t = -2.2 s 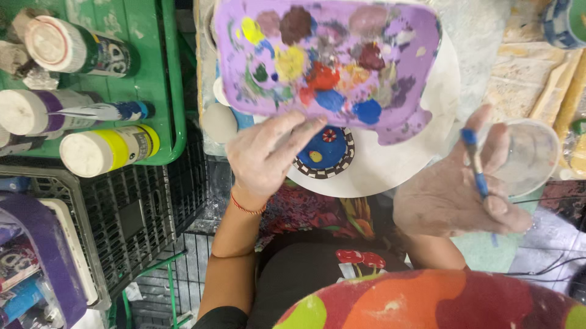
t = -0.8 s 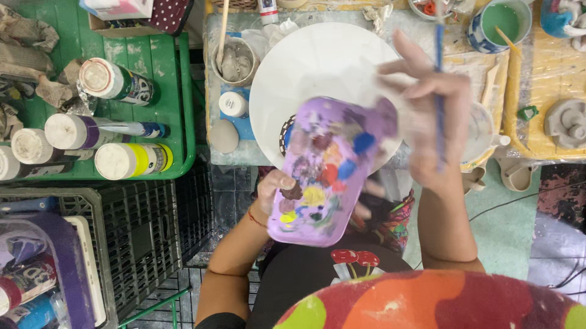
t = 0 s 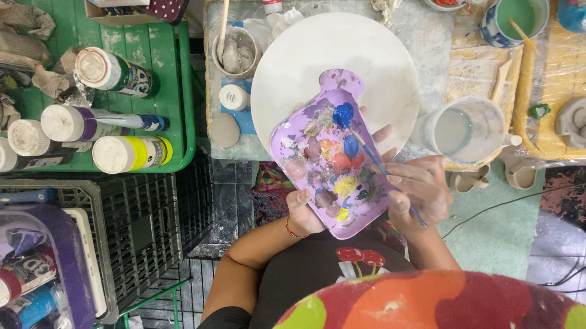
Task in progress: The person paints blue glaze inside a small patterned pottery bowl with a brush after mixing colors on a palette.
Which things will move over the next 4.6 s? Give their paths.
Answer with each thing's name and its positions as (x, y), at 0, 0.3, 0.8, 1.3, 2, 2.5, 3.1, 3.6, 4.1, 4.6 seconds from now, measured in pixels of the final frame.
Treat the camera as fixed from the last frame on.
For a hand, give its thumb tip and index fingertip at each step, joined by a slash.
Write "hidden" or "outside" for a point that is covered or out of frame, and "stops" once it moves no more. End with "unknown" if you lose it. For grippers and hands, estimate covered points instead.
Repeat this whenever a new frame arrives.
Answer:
blue paintbrush: (383, 171) (382, 171) (378, 171) (378, 172) (385, 173) (381, 179) (383, 179) (383, 179) (387, 181) (411, 192)
left hand: (305, 193)/(335, 167) (305, 195)/(335, 166) (305, 195)/(334, 168) (303, 195)/(333, 167) (302, 195)/(332, 170) (307, 195)/(369, 138) (306, 195)/(364, 136) (310, 196)/(363, 137) (311, 195)/(366, 137) (305, 198)/(334, 170)
right hand: (390, 190)/(400, 179) (379, 193)/(392, 178) (375, 177)/(385, 178) (377, 180)/(389, 185) (387, 183)/(403, 194) (376, 186)/(395, 189) (379, 188)/(393, 190) (379, 191)/(389, 190) (389, 188)/(397, 190) (417, 198)/(424, 201)

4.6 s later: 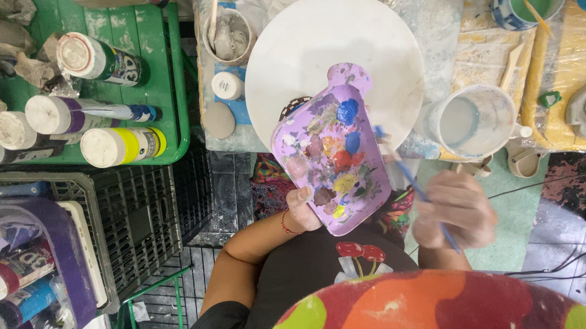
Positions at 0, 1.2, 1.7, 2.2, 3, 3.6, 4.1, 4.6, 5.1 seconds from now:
purple paint palette tray: (331, 159) (290, 92) (300, 80) (314, 65) stops
blue paintbrush: (418, 189) (461, 173) (425, 205) (421, 190) (426, 167) (403, 188) (395, 181) (386, 182) (375, 177)
small blue bowl with checkered rim: (296, 111) (296, 111) (296, 111) (296, 111) (332, 134) (336, 130) (345, 129) (351, 131) (353, 133)
left hand: (306, 191)/(337, 161) (233, 94)/(264, 78) unknown
right hand: (424, 196)/(431, 200) (443, 211)/(457, 195) (437, 216)/(448, 203) (436, 192)/(444, 182) (422, 161)/(431, 158) (410, 179)/(424, 187) (396, 182)/(414, 184) (383, 184)/(400, 186) (366, 176)/(383, 178)

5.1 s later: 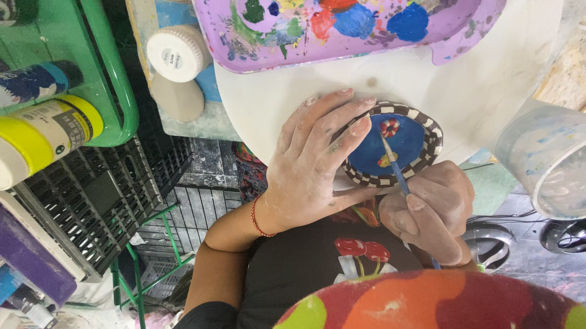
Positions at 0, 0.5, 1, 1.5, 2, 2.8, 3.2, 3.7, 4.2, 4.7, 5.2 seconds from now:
blue paintbrush: (407, 195) (396, 195) (394, 194) (399, 197) (410, 204) (424, 208) (407, 194) (410, 197) (414, 198) (405, 206) (468, 221)
right hand: (392, 183)/(421, 205) (391, 186)/(408, 198) (389, 193)/(408, 199) (405, 201)/(417, 200) (410, 201)/(427, 202) (420, 189)/(438, 199) (396, 181)/(422, 200) (395, 187)/(426, 202) (399, 184)/(423, 195) (400, 192)/(426, 206) (441, 199)/(464, 191)

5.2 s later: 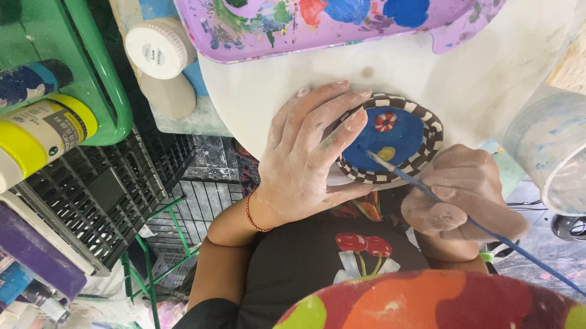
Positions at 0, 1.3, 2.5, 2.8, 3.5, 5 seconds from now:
blue paintbrush: (472, 220) (460, 224) (419, 200) (419, 198) (477, 199) (517, 204)
small blue bowl with checkered rim: (389, 138) (393, 135) (392, 136) (391, 135) (391, 136) (375, 176)
left hand: (371, 188)/(366, 112) (371, 187)/(370, 106) (370, 186)/(366, 107) (369, 185)/(369, 106) (365, 188)/(369, 108) (373, 213)/(320, 195)
right hand: (443, 197)/(468, 187) (409, 183)/(427, 192) (397, 179)/(425, 194) (395, 189)/(422, 194) (457, 195)/(481, 174) (512, 247)/(507, 230)

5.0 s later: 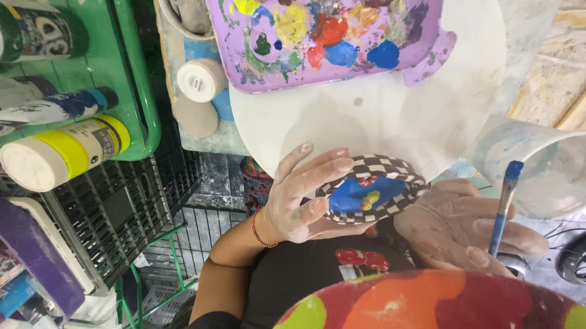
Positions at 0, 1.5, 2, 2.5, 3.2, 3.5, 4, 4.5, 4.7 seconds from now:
blue paintbrush: (499, 227) (474, 221) (465, 215) (463, 225) (462, 229) (489, 244) (492, 251) (445, 215) (442, 213)
small blue bowl with checkered rim: (370, 190) (351, 209) (360, 224) (373, 165) (377, 157) (380, 210) (391, 236) (377, 154) (377, 152)
left hand: (369, 228)/(325, 198) (390, 223)/(293, 260) (380, 229)/(298, 261) (391, 194)/(353, 178) (355, 194)/(378, 122) (382, 251)/(348, 224) (361, 284)/(332, 213) (396, 184)/(354, 159) (393, 182)/(361, 145)
right hand: (498, 267)/(493, 251) (459, 235)/(484, 227) (487, 239)/(482, 222) (480, 238)/(487, 229) (473, 238)/(481, 227) (490, 255)/(501, 242) (505, 265)/(519, 254) (449, 225)/(464, 209) (435, 219)/(456, 203)

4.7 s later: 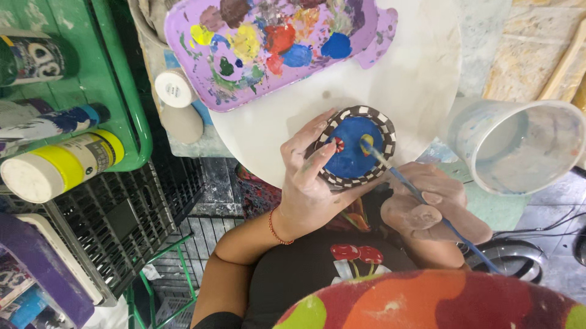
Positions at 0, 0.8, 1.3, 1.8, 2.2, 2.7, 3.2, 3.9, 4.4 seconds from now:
blue paintbrush: (428, 205) (447, 187) (411, 205) (389, 204) (383, 202) (443, 193) (443, 175) (438, 185) (423, 198)
left hand: (378, 177)/(331, 141) (362, 182)/(305, 108) (367, 182)/(297, 121) (366, 183)/(301, 121) (366, 181)/(301, 123) (365, 182)/(306, 125) (361, 185)/(310, 123) stops
right hand: (420, 211)/(442, 193) (429, 174)/(445, 165) (388, 184)/(402, 187) (374, 195)/(402, 191) (366, 200)/(391, 193) (422, 175)/(439, 173) (423, 162)/(439, 152) (415, 167)/(442, 165) (409, 175)/(429, 185)

